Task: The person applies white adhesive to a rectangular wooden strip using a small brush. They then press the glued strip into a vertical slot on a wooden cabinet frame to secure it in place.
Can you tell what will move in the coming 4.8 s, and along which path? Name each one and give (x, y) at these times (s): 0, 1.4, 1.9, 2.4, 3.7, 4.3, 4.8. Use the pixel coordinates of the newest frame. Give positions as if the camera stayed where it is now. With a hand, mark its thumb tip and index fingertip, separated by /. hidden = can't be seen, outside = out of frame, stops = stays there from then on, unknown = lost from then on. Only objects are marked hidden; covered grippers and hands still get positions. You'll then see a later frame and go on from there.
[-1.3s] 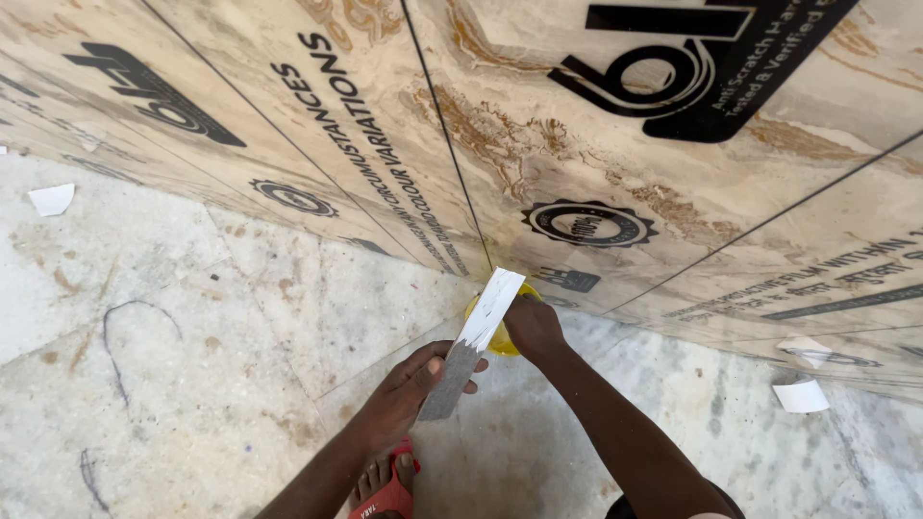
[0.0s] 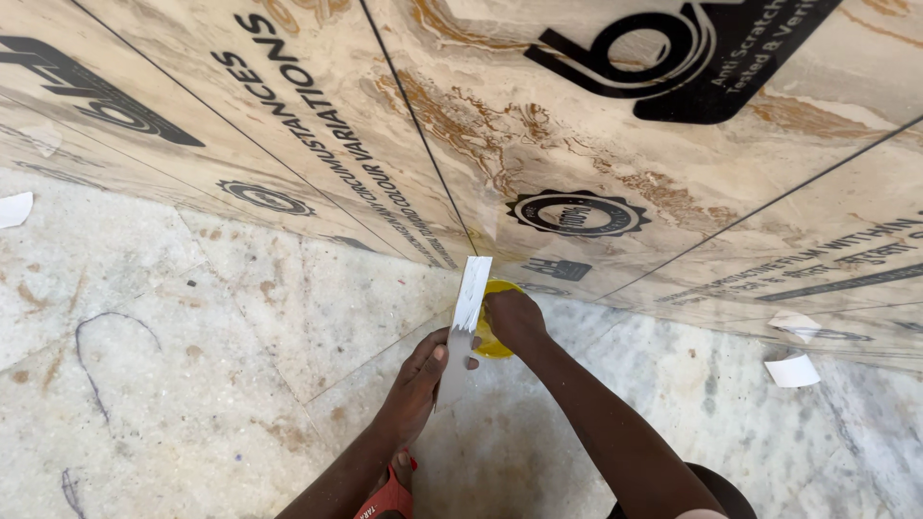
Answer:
rectangular laminate strip: (463, 330) (739, 424) (818, 455) (892, 515) (880, 447) (910, 460) (878, 432)
small flat glue spreader: hidden (795, 442) outside outside (815, 503) (854, 482) outside
left hand: (441, 344)/(464, 332) (625, 446)/(709, 394) (634, 505)/(721, 429) (722, 515)/(793, 446) (729, 435)/(801, 420) (743, 448)/(818, 439) (715, 421)/(782, 423)
right hand: (489, 312)/(490, 310) (817, 502)/(858, 512) outside outside outside outside outside

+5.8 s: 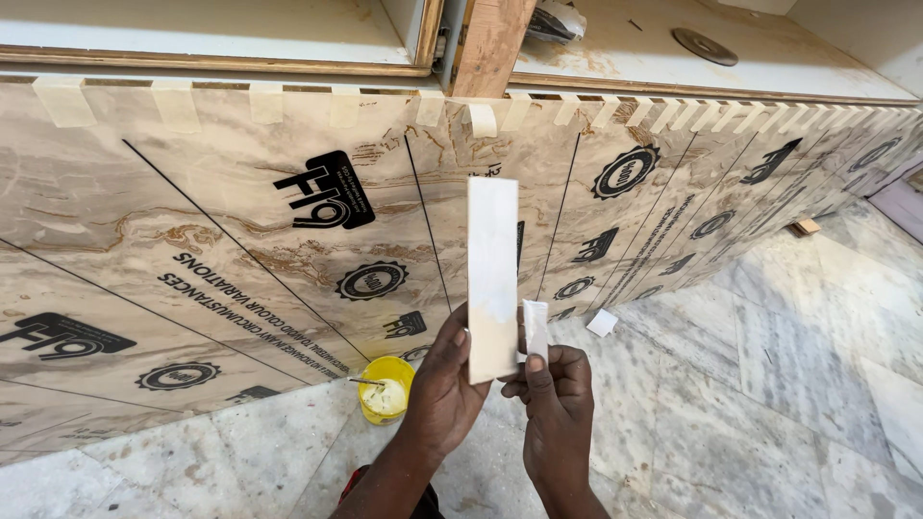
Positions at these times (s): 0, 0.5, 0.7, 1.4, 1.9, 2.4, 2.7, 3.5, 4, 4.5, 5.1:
rectangular laminate strip: (493, 280) (490, 314) (490, 318) (475, 329) (480, 339) (481, 326) (472, 321) (467, 303) (470, 301) (469, 299) (474, 292)
small flat glue spreader: (537, 340) (534, 360) (526, 365) (545, 307) (509, 316) (530, 356) (551, 376) (544, 397) (561, 379) (565, 379) (574, 403)
left hand: (457, 333)/(485, 302) (437, 279)/(483, 262) (441, 277)/(484, 258) (440, 288)/(479, 270) (442, 298)/(483, 271) (438, 283)/(480, 259) (429, 275)/(470, 253) (425, 269)/(456, 247) (433, 272)/(460, 246) (435, 272)/(459, 244) (439, 289)/(453, 245)
right hand: (539, 356)/(534, 358) (538, 377)/(542, 378) (534, 380)/(538, 383) (562, 325)/(569, 316) (532, 328)/(532, 321) (543, 362)/(553, 361) (565, 380)/(573, 379) (562, 410)/(570, 407) (574, 395)/(584, 394) (583, 399)/(588, 394) (581, 423)/(593, 421)

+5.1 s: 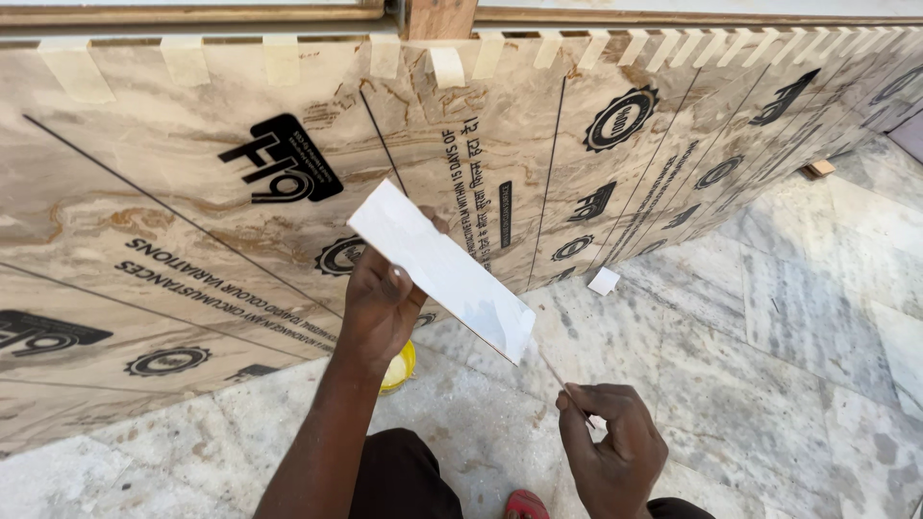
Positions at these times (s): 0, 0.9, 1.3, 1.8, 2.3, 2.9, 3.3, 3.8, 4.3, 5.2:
rectangular laminate strip: (441, 271) (483, 356) (486, 355) (484, 352) (461, 331) (467, 323) (474, 325) (448, 304) (438, 290) (439, 284)
small flat glue spreader: (560, 381) (545, 359) (523, 387) (564, 356) (610, 352) (569, 404) (546, 362) (572, 384) (579, 357) (545, 371)
left hand: (399, 272)/(417, 220) (520, 403)/(454, 316) (523, 398)/(455, 321) (521, 393)/(457, 323) (406, 306)/(446, 265) (406, 266)/(456, 244) (414, 269)/(467, 249) (397, 277)/(432, 238) (389, 283)/(413, 236) (411, 302)/(410, 250)
right hand: (568, 401)/(580, 399) (546, 387)/(556, 383) (538, 417)/(549, 416) (567, 384)/(575, 385) (625, 374)/(638, 367) (586, 407)/(599, 407) (583, 372)/(582, 366) (585, 404)/(593, 399) (592, 378)/(600, 371) (552, 393)/(560, 392)

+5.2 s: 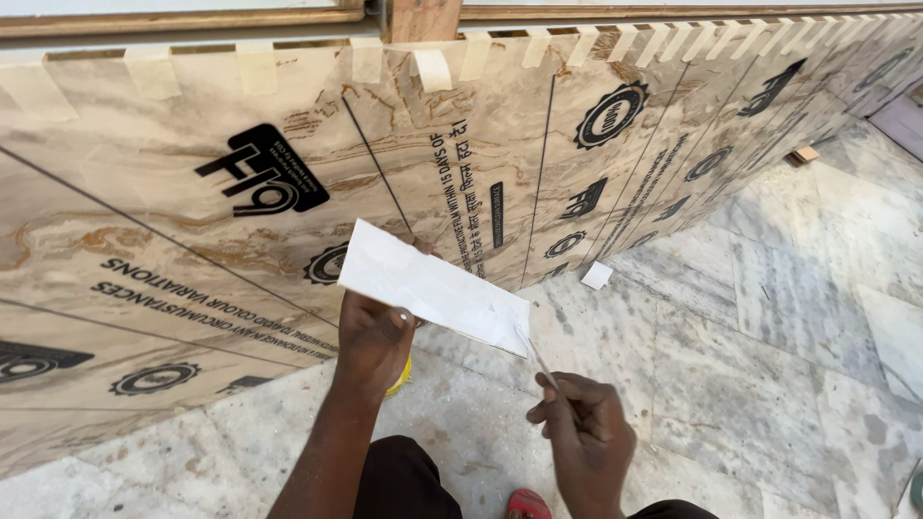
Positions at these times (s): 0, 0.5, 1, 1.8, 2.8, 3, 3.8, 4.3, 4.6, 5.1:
rectangular laminate strip: (434, 290) (455, 308) (467, 322) (463, 328) (467, 389) (470, 404) (467, 419) (457, 422) (459, 424) (453, 429)
small flat glue spreader: (545, 372) (558, 363) (567, 361) (563, 371) (521, 332) (521, 307) (522, 277) (517, 324) (531, 282) (533, 301)
left hand: (406, 310)/(403, 255) (443, 352)/(410, 267) (474, 368)/(425, 283) (456, 364)/(431, 279) (424, 325)/(469, 291) (436, 341)/(476, 300) (441, 351)/(497, 324) (441, 345)/(501, 334) (441, 348)/(501, 335) (445, 353)/(500, 346)
right hand: (553, 395)/(560, 393) (560, 394)/(568, 397) (567, 382)/(575, 376) (578, 391)/(586, 386) (541, 335)/(552, 335) (545, 315)/(557, 314) (546, 274)/(560, 284) (548, 320)/(560, 322) (566, 282)/(578, 289) (551, 284)/(570, 296)

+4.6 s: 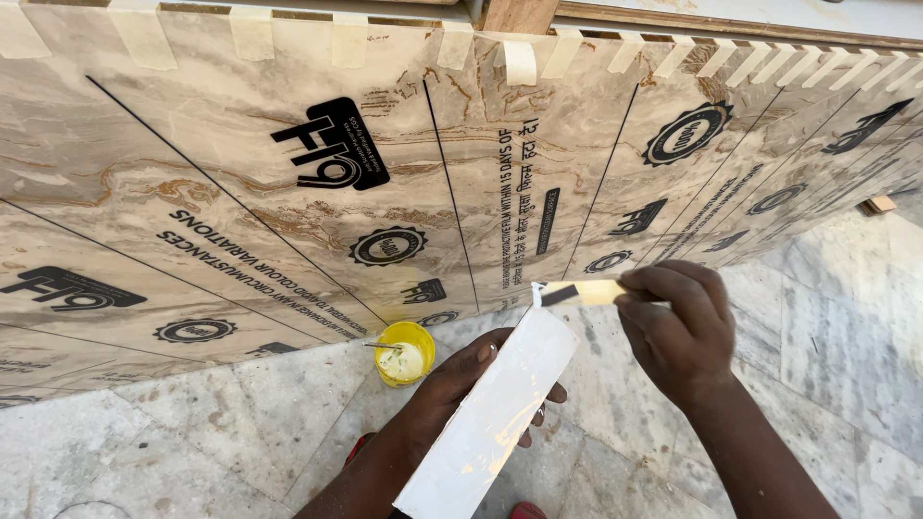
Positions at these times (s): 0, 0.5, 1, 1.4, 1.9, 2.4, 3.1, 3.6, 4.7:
rectangular laminate strip: (489, 418) (481, 422) (482, 422) (484, 421) (482, 416) (477, 404) (478, 389) (547, 361) (521, 325)
small flat glue spreader: (583, 293) (581, 312) (567, 326) (588, 301) (589, 324) (592, 316) (591, 329) (665, 471) (555, 400)
left hand: (485, 340)/(543, 339) (487, 345)/(539, 350) (492, 348)/(543, 356) (490, 347)/(536, 351) (487, 343)/(532, 347) (474, 334)/(517, 334) (474, 321)/(514, 322) (509, 337)/(524, 287) (518, 373)/(482, 298)
right hand: (619, 298)/(630, 308) (602, 298)/(621, 314) (590, 321)/(607, 332) (617, 302)/(626, 313) (613, 321)/(622, 336) (622, 327)/(632, 332) (611, 349)/(625, 359) (653, 489)/(651, 490) (567, 411)/(576, 412)

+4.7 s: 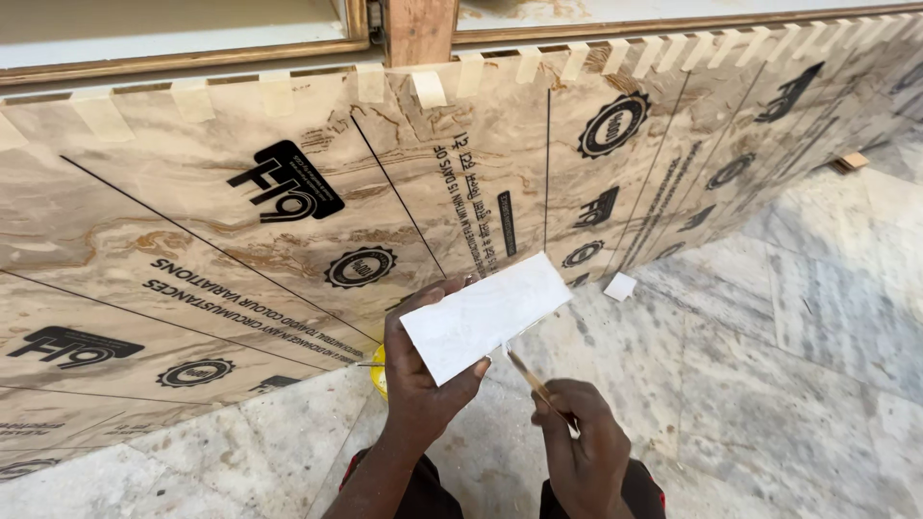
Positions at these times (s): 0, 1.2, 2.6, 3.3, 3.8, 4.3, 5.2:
rectangular laminate strip: (483, 317) (508, 289) (324, 348) (339, 338) (335, 341) (320, 327) (227, 316)
small flat glue spreader: (537, 383) (564, 310) (426, 320) (412, 330) (424, 356) (432, 413) (449, 322)
left hand: (489, 362)/(441, 299) (520, 331)/(472, 283) (253, 300)/(321, 259) (280, 288)/(338, 257) (276, 282)/(345, 237) (246, 289)/(306, 238) (134, 321)/(169, 268)
right hand: (550, 391)/(558, 391) (588, 326)/(601, 323) (467, 321)/(444, 306) (452, 335)/(420, 325) (463, 360)/(441, 347) (481, 402)/(449, 394) (476, 328)/(454, 313)

